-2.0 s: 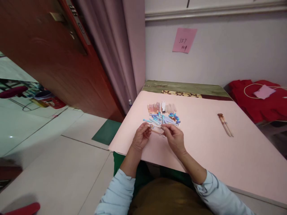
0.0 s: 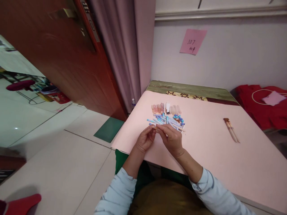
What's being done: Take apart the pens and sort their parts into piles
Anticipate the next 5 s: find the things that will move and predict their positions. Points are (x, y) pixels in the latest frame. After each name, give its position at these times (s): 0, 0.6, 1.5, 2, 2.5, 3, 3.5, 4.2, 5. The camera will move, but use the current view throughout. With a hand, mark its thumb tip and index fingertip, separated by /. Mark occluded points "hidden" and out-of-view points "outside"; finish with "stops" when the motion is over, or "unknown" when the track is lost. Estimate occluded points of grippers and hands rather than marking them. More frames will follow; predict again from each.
beige pen barrel: hidden hidden hidden (182, 126) (189, 130) (192, 125) (200, 131) (201, 130) (203, 129)
white pen refill: (171, 126) (180, 126) (188, 130) (190, 127) (193, 123) (193, 123) (193, 123) (191, 124) (169, 119)
orange patterned pen top section: (153, 127) (152, 125) (160, 123) stops
left hand: (152, 128)/(153, 125) (150, 125)/(152, 123) (159, 122)/(160, 121) (160, 121)/(161, 120) (160, 122)/(162, 120) (159, 121)/(160, 119) (160, 122)/(161, 121) (161, 122)/(162, 123) (165, 125)/(166, 124)
right hand: (159, 130)/(156, 126) (187, 125)/(185, 124) (191, 132)/(189, 135) (184, 129)/(183, 129) (190, 135)/(190, 133) (194, 131)/(194, 132) (206, 136)/(206, 137) (191, 130)/(190, 132) (174, 128)/(173, 130)

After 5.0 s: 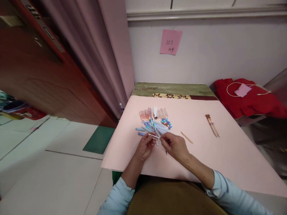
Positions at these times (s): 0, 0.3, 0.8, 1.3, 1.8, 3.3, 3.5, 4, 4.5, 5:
beige pen barrel: (187, 137) (186, 137) (185, 136) (179, 146) (178, 146) (169, 142) (169, 144) (166, 142) (162, 141) (157, 141)
white pen refill: (154, 136) (161, 139) (162, 138) (160, 137) (161, 137) (157, 136) (157, 137) hidden hidden hidden
right hand: (161, 139)/(161, 141) (183, 136)/(182, 134) (186, 138)/(186, 138) (182, 148)/(179, 148) (180, 147)/(177, 147) (171, 144)/(170, 145) (172, 146)/(170, 146) (169, 145)/(169, 144) (164, 143)/(165, 143) (161, 143)/(163, 146)

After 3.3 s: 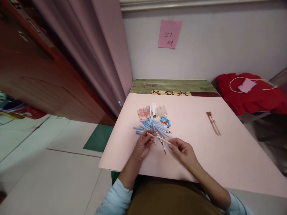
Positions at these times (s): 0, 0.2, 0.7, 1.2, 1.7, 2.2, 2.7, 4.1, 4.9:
beige pen barrel: (167, 142) (166, 144) (164, 143) (159, 142) (155, 141) (156, 144) (155, 145) (156, 148) (157, 148)
orange patterned pen top section: (149, 134) (150, 135) (149, 135) (149, 135) (147, 135) (149, 137) (149, 138) (151, 140) (152, 141)
left hand: (151, 136)/(152, 132) (151, 136)/(152, 133) (151, 135)/(152, 134) (148, 135)/(149, 131) (147, 135)/(148, 134) (146, 135)/(146, 133) (148, 136)/(148, 134) (150, 139)/(149, 136) (151, 140)/(153, 139)
right hand: (169, 145)/(168, 145) (170, 147)/(168, 146) (167, 145)/(167, 145) (162, 144)/(163, 143) (159, 143)/(161, 146) (157, 147)/(161, 142) (159, 146)/(159, 152) (155, 149)/(159, 151) (157, 149)/(161, 152)

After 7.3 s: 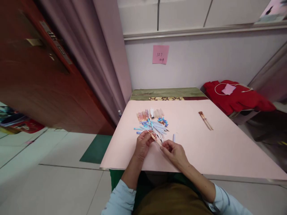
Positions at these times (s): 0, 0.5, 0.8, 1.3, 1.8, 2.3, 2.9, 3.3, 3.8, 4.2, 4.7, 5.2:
beige pen barrel: (158, 142) (160, 133) (176, 118) (178, 116) (178, 114) (173, 120) (173, 120) (174, 120) (173, 121) stops
orange patterned pen top section: (153, 137) (154, 128) (172, 114) (173, 112) (174, 111) (167, 118) stops
left hand: (151, 133)/(151, 132) (151, 133)/(151, 130) (154, 130)/(154, 129) (164, 121)/(164, 122) (164, 119)/(165, 119) (160, 113)/(158, 114) (161, 113)/(159, 114) (165, 112)/(161, 113) (163, 112)/(161, 114) stops
right hand: (162, 147)/(162, 148) (162, 136)/(161, 137) (175, 122)/(174, 123) (176, 121)/(175, 122) (176, 120)/(174, 121) (173, 125)/(171, 127) stops

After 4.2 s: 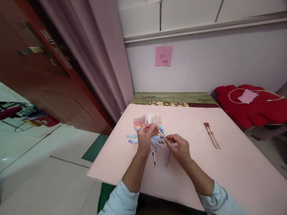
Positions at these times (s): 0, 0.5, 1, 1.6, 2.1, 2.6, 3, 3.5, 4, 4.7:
beige pen barrel: (163, 137) (163, 138) (162, 138) (208, 125) (216, 133) (214, 134) (216, 137) stops
orange patterned pen top section: (159, 131) (159, 133) (159, 133) (204, 118) (213, 126) (211, 127) (212, 129) stops
small brown pen topper: (156, 127) (156, 130) (156, 130) (203, 112) (212, 122) (209, 122) (210, 124) stops
left hand: (155, 125)/(154, 126) (155, 126)/(154, 128) (155, 126)/(154, 127) (116, 136)/(116, 135) (118, 140)/(120, 139) (119, 140)/(121, 140) (119, 140)/(121, 140) (122, 143)/(121, 142) (129, 147)/(130, 145) (136, 148)/(140, 145)
right hand: (166, 139)/(166, 140) (166, 140)/(166, 142) (165, 140)/(166, 140) (207, 131)/(208, 131) (220, 136)/(220, 137) (218, 133)/(218, 135) (216, 128)/(217, 127) (172, 132)/(172, 132) (170, 134)/(170, 133) (169, 135)/(168, 134)

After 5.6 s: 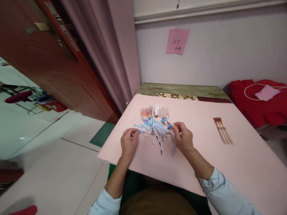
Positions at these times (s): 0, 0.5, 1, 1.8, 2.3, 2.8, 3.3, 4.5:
left hand: (138, 132)/(139, 133) (153, 143)/(152, 142) (152, 138)/(152, 138) (145, 140)/(146, 141) (141, 138)/(140, 132) (137, 138)/(135, 131) stops
right hand: (174, 127)/(173, 126) (176, 125)/(175, 123) (175, 125)/(174, 124) (179, 127)/(178, 128) (178, 127)/(179, 129) (177, 128)/(178, 129) (181, 125)/(179, 129) (180, 127)/(179, 128)

